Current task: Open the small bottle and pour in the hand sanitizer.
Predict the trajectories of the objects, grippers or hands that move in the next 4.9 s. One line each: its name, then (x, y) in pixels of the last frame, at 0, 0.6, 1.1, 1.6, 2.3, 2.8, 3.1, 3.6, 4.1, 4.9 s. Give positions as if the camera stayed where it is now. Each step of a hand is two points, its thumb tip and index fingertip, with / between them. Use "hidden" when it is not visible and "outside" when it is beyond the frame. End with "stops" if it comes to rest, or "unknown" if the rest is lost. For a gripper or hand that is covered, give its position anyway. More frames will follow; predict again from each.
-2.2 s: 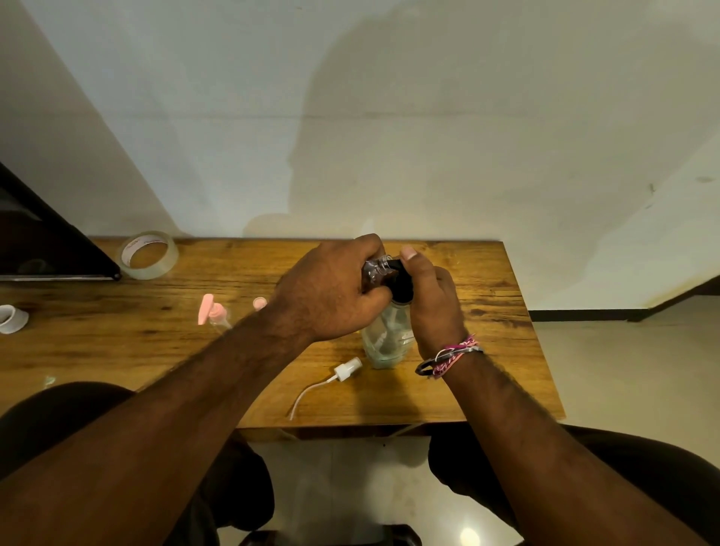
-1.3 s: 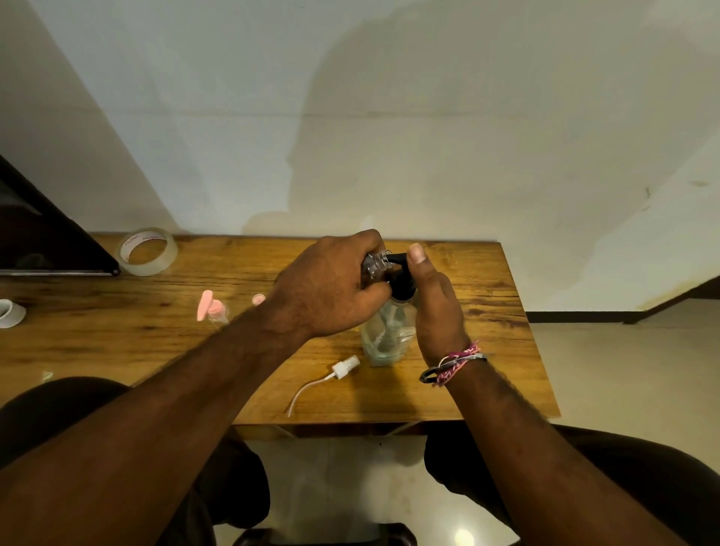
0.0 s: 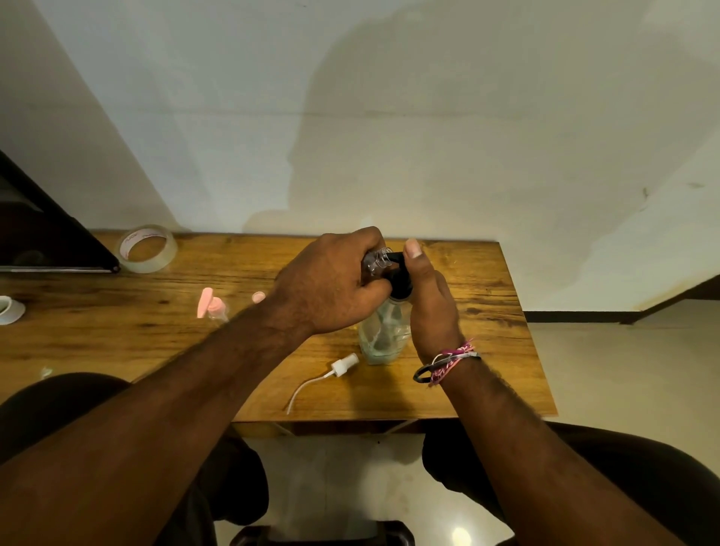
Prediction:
right hand: (411, 243)/(376, 267) (405, 248)/(377, 275) (397, 243)/(376, 272) (404, 246)/(372, 269) (392, 243)/(371, 272) (409, 241)/(375, 263) (405, 245)/(377, 271) (399, 246)/(379, 276) (400, 239)/(373, 267) (403, 249)/(380, 276)

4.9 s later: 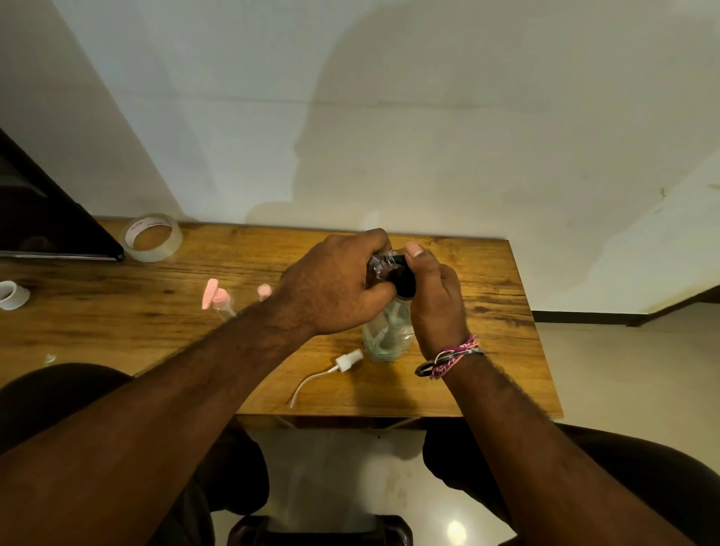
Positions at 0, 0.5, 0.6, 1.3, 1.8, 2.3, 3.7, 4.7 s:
right hand: (414, 245)/(389, 272) (410, 239)/(386, 265) (419, 242)/(383, 266) (412, 245)/(386, 272) (414, 241)/(380, 266) (414, 242)/(380, 262) (407, 236)/(375, 266) (412, 234)/(375, 256)

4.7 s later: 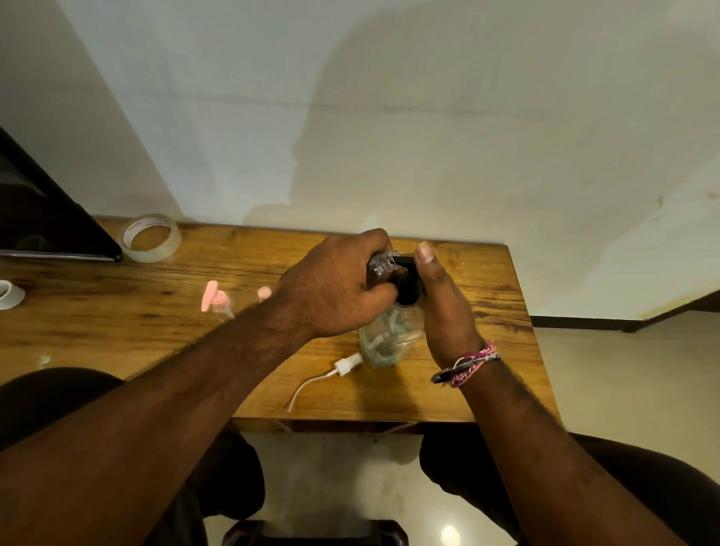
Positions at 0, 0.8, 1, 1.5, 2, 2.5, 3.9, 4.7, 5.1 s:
right hand: (416, 239)/(377, 260) (404, 261)/(393, 291) (406, 255)/(381, 276) (417, 246)/(374, 262) (410, 253)/(384, 276) (411, 242)/(371, 263) (409, 239)/(367, 258) (394, 255)/(384, 285) (399, 249)/(368, 272)

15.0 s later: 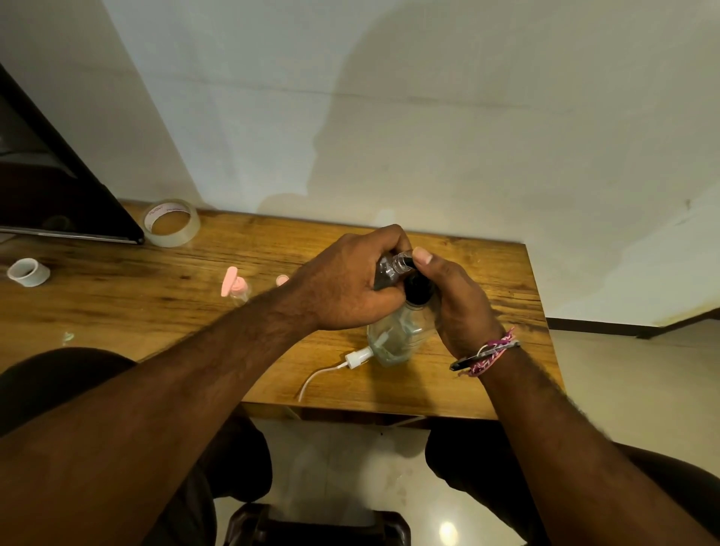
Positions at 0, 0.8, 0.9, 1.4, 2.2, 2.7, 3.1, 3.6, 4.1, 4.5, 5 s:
right hand: (415, 243)/(383, 266) (430, 236)/(382, 257) (430, 234)/(381, 256) (413, 243)/(382, 261) (417, 244)/(383, 259) (421, 250)/(387, 265) (415, 249)/(387, 266) (409, 248)/(400, 283) (426, 242)/(385, 261) (423, 245)/(383, 263) (417, 249)/(393, 278)

